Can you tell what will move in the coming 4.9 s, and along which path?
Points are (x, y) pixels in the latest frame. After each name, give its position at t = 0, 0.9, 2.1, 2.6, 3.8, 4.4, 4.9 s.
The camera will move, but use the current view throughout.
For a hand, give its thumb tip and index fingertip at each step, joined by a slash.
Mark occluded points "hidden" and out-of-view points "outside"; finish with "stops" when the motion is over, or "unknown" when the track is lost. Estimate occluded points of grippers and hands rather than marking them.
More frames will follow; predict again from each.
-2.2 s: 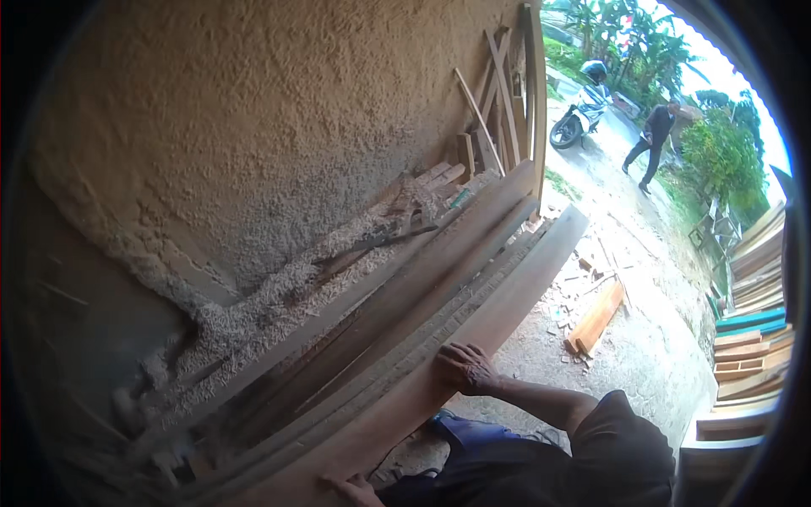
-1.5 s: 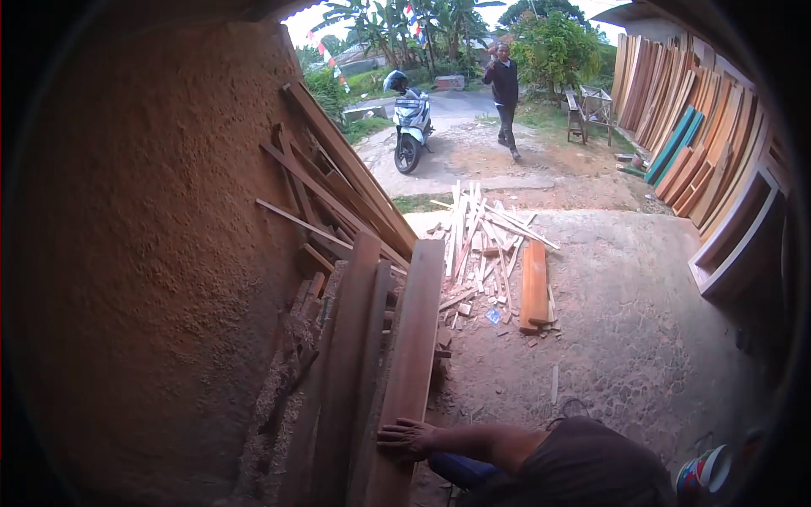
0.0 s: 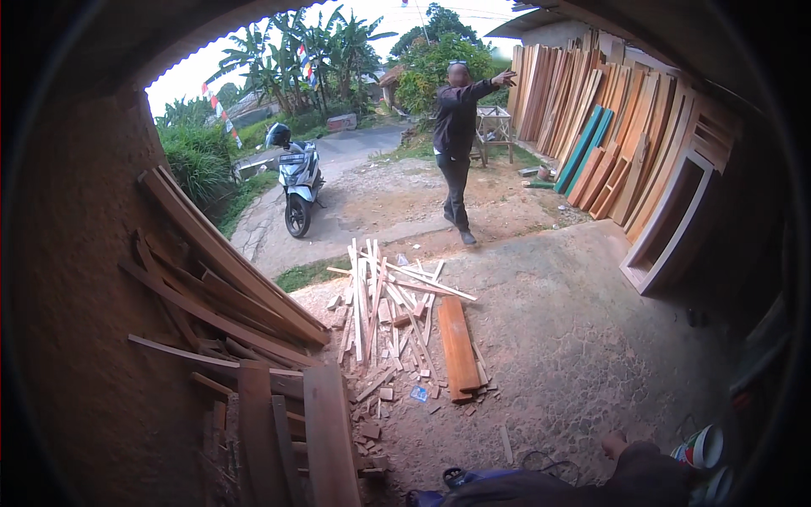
long smooth reddish-brown plank: (332, 463) outside outside (342, 498) outside outside outside
left hand: (336, 502)/outside (329, 496)/(332, 498) (307, 496)/outside (321, 505)/outside outside (330, 496)/outside (332, 480)/(347, 497)
right hand: (602, 443)/(602, 445) (395, 489)/(394, 477) (359, 436)/(364, 406) (372, 420)/(371, 385) (340, 376)/(340, 374) (346, 374)/(327, 386) (346, 358)/(334, 370)

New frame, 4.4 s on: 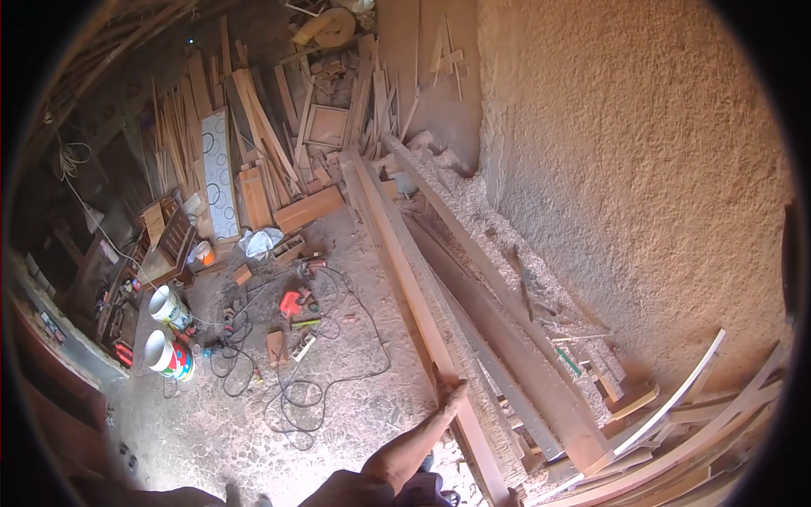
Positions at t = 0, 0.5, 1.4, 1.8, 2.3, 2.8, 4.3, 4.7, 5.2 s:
long smooth reddish-brown plank: (416, 311) (420, 333) (432, 336) (465, 348) (477, 346) (477, 337) (439, 326) (367, 258) (367, 258)
long rough-sawn greyish plank: (440, 311) (440, 311) (440, 311) (440, 311) (440, 311) (438, 331) (449, 321) (447, 296) (420, 266)
left hand: (464, 383)/(436, 363) (464, 401)/(446, 390) (459, 425)/(435, 403) (470, 418)/(439, 397) (461, 411)/(433, 390) (466, 410)/(439, 390) (467, 407)/(437, 392) (379, 368)/(355, 343) (247, 264)/(217, 260)
right hand: outside/(509, 492) outside (476, 501)/(479, 496) (485, 502)/(499, 487) (482, 501)/(497, 488) (512, 450)/(508, 449) (498, 453)/(509, 448) (507, 453)/(514, 446) (509, 451)/(517, 447)

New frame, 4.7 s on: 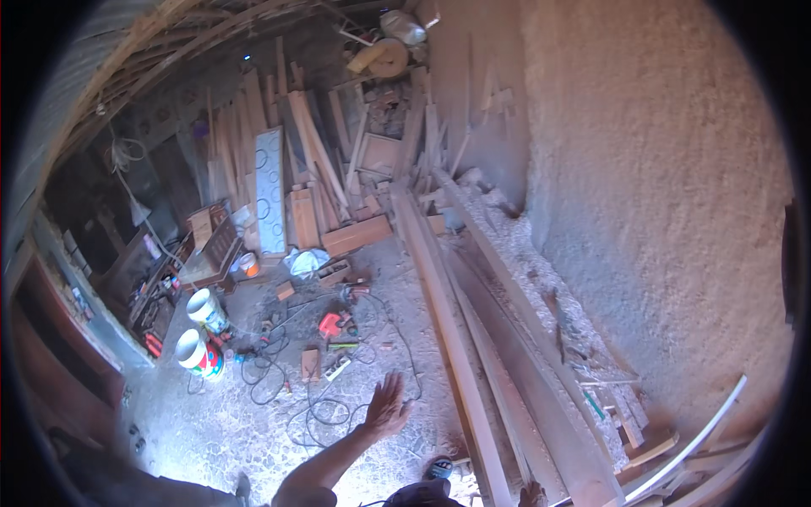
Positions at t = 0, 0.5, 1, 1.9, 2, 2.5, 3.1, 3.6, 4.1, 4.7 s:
long rough-sawn greyish plank: (479, 336) (451, 302) (459, 303) (466, 323) (470, 320) (475, 329) (457, 310) (443, 318) (475, 377) (482, 405)
left hand: (407, 399)/(387, 373) (291, 286)/(263, 279) (248, 129)/(234, 99) (548, 86)/(564, 62) (551, 96)/(567, 73) (466, 170)/(464, 142) (490, 345)/(491, 356) (467, 375)/(467, 376) (463, 384)/(465, 384) (463, 400)/(439, 379)
right hand: (518, 491)/(526, 485) (521, 490)/(529, 486) (520, 487)/(527, 485) (520, 488)/(527, 489) (519, 489)/(527, 489) (528, 491)/(536, 482) (519, 498)/(524, 484) outside outside outside

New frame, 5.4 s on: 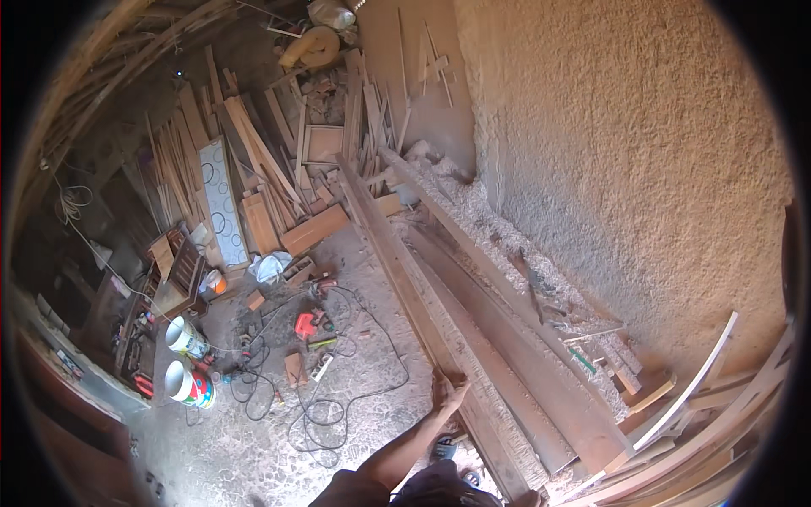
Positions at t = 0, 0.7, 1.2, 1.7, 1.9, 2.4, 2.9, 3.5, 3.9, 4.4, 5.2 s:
long smooth reddish-brown plank: (413, 319) (413, 319) (413, 319) (413, 319) (405, 290) (403, 292) (415, 307) (365, 221) stops
long rough-sawn greyish plank: (433, 311) (434, 317) (437, 318) (448, 300) (453, 301) (462, 311) (479, 321) (473, 284) stops
hammer with lime-green handle: (322, 342) (322, 342) (322, 342) (322, 342) (322, 342) (322, 342) (322, 342) (322, 342) (322, 342) (322, 342) (298, 323)
left hand: (468, 379)/(442, 367) (468, 381)/(445, 372) (466, 383)/(445, 376) (452, 360)/(443, 362) (428, 325)/(427, 333) (432, 333)/(437, 339) (434, 328)/(437, 338) (387, 415)/(384, 412) (363, 402)/(358, 399) (325, 357)/(326, 358) (332, 364)/(331, 366)
right hand: (511, 505)/(532, 490) outside/(529, 492) (500, 500)/(529, 475) (514, 476)/(513, 468) (502, 497)/(507, 491) (516, 491)/(526, 483) (490, 472)/(524, 443) (435, 388)/(446, 360) (334, 353)/(334, 344) (334, 349)/(334, 348) (305, 324)/(308, 328)

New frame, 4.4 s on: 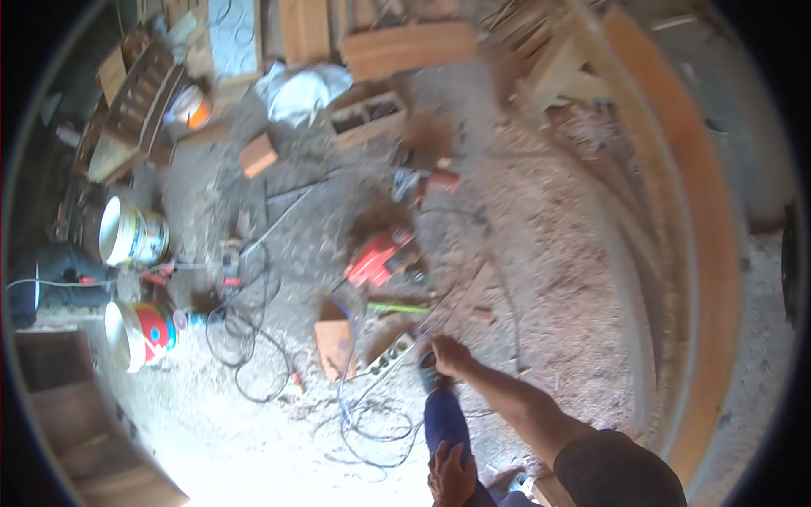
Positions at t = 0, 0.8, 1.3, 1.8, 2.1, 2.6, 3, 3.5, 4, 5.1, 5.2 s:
long smooth reddish-brown plank: (716, 266) (716, 266) (716, 266) (687, 190) (688, 192) (685, 191) (679, 198) (683, 217) (672, 217) (639, 336) (639, 336)
long rough-sawn greyish plank: (674, 363) (674, 363) (674, 363) (674, 363) (674, 363) (674, 363) (674, 363) (674, 363) (674, 363) (625, 331) (626, 313)
hammer with lime-green handle: (395, 308) (392, 321) (756, 208) (756, 125) (690, 46) (659, 29) (654, 24) (607, 88) hidden hidden hidden
left hand: (468, 457)/(463, 444) (458, 435)/(449, 425) (676, 213)/(649, 180) (692, 122)/(656, 76) (682, 120)/(661, 75) (683, 121)/(663, 76) (684, 122)/(661, 78) (703, 130)/(682, 83) (680, 120)/(654, 73) (688, 190)/(678, 175) (694, 191)/(679, 173)
right hand: (441, 358)/(438, 348) (413, 333)/(409, 328) (751, 282)/(744, 289) (765, 179)/(764, 156) (705, 94)/(701, 63) (679, 85)/(674, 49) (676, 74)/(666, 44) (613, 99)/(599, 96) (746, 324)/(750, 309) outside/(681, 494) (667, 503)/(687, 488)

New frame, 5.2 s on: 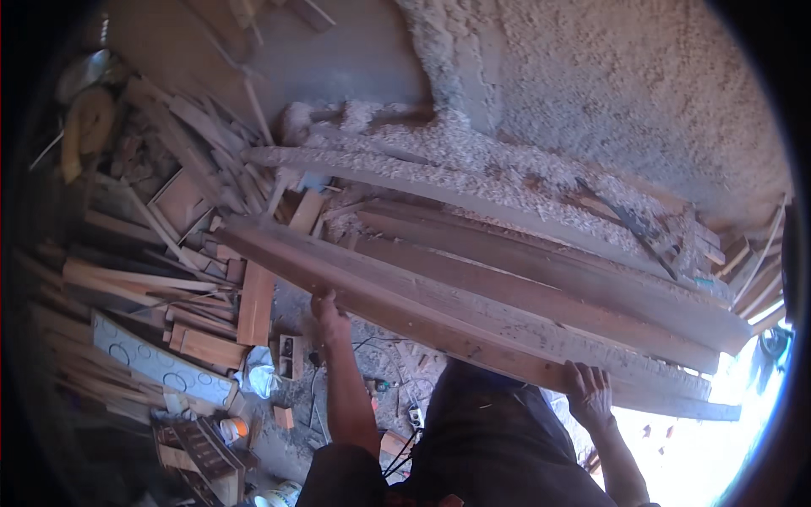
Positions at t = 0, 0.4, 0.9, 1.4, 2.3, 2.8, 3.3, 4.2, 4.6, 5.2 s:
long rough-sawn greyish plank: (431, 311) (430, 310) (414, 303) (407, 293) (524, 333) (545, 342) (544, 342) (442, 312) (413, 298) (412, 298)
left hand: (328, 290)/(323, 284) (342, 275)/(333, 277) (343, 271)/(321, 284) (344, 273)/(323, 286) (400, 232)/(386, 232) (418, 227)/(405, 226) (409, 227)/(398, 225) (336, 266)/(318, 271) (335, 271)/(314, 285) (338, 270)/(316, 285)
right hand: (568, 387)/(573, 364) (550, 390)/(562, 361) (549, 386)/(565, 362) (553, 385)/(564, 365) (567, 391)/(583, 371) (587, 400)/(599, 379) (587, 401)/(598, 380) (593, 409)/(610, 383) (603, 402)/(612, 381) (604, 404)/(611, 386)

